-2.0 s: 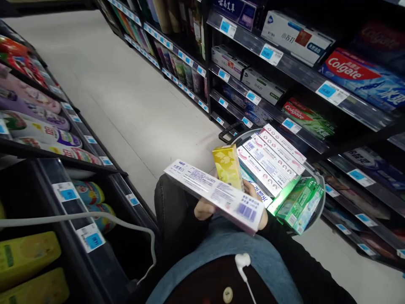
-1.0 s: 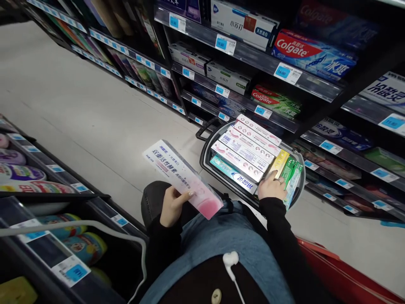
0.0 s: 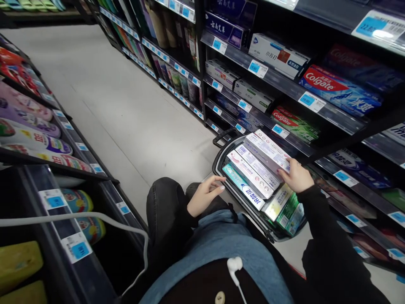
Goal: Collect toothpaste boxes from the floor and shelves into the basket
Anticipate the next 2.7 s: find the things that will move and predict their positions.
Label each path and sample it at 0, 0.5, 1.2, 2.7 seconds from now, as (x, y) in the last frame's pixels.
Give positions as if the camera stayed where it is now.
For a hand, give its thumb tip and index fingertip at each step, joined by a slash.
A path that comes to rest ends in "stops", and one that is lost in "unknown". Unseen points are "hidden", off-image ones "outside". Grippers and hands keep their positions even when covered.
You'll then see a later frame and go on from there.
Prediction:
left hand: (224, 187)/(226, 182) (222, 187)/(224, 183) (219, 190)/(221, 187) (258, 225)/(264, 223)
right hand: (279, 169)/(286, 159) (276, 171)/(282, 161) (295, 157)/(295, 153) (314, 176)/(317, 179)

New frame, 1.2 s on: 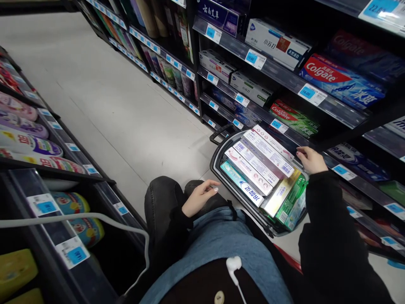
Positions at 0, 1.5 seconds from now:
left hand: (218, 189)/(220, 186) (258, 222)/(264, 220)
right hand: (295, 154)/(294, 149) (314, 171)/(316, 174)

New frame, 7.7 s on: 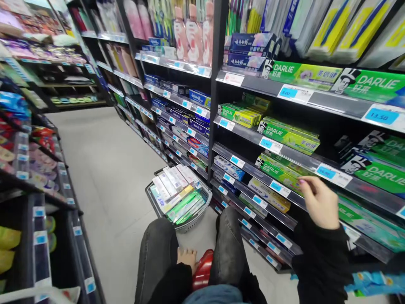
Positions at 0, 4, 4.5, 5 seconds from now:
left hand: (202, 266)/(200, 255) (206, 272)/(203, 269) (221, 256)/(222, 249) (219, 217)/(208, 211)

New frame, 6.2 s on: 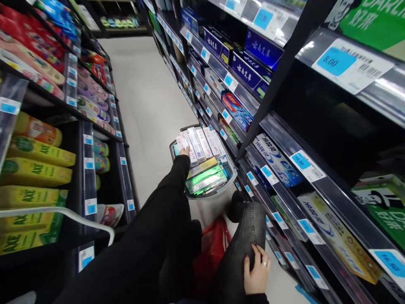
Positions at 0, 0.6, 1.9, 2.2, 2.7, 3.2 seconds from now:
white and pink toothpaste box: (184, 148) (182, 148) (183, 157) stops
white and pink toothpaste box: hidden hidden outside outside hidden (214, 283)
left hand: (191, 145)/(189, 146) (191, 150)/(185, 150) (190, 205)/(175, 192) (194, 210)/(182, 195) unknown
right hand: (248, 255)/(251, 245) (249, 255)/(253, 245) outside outside unknown

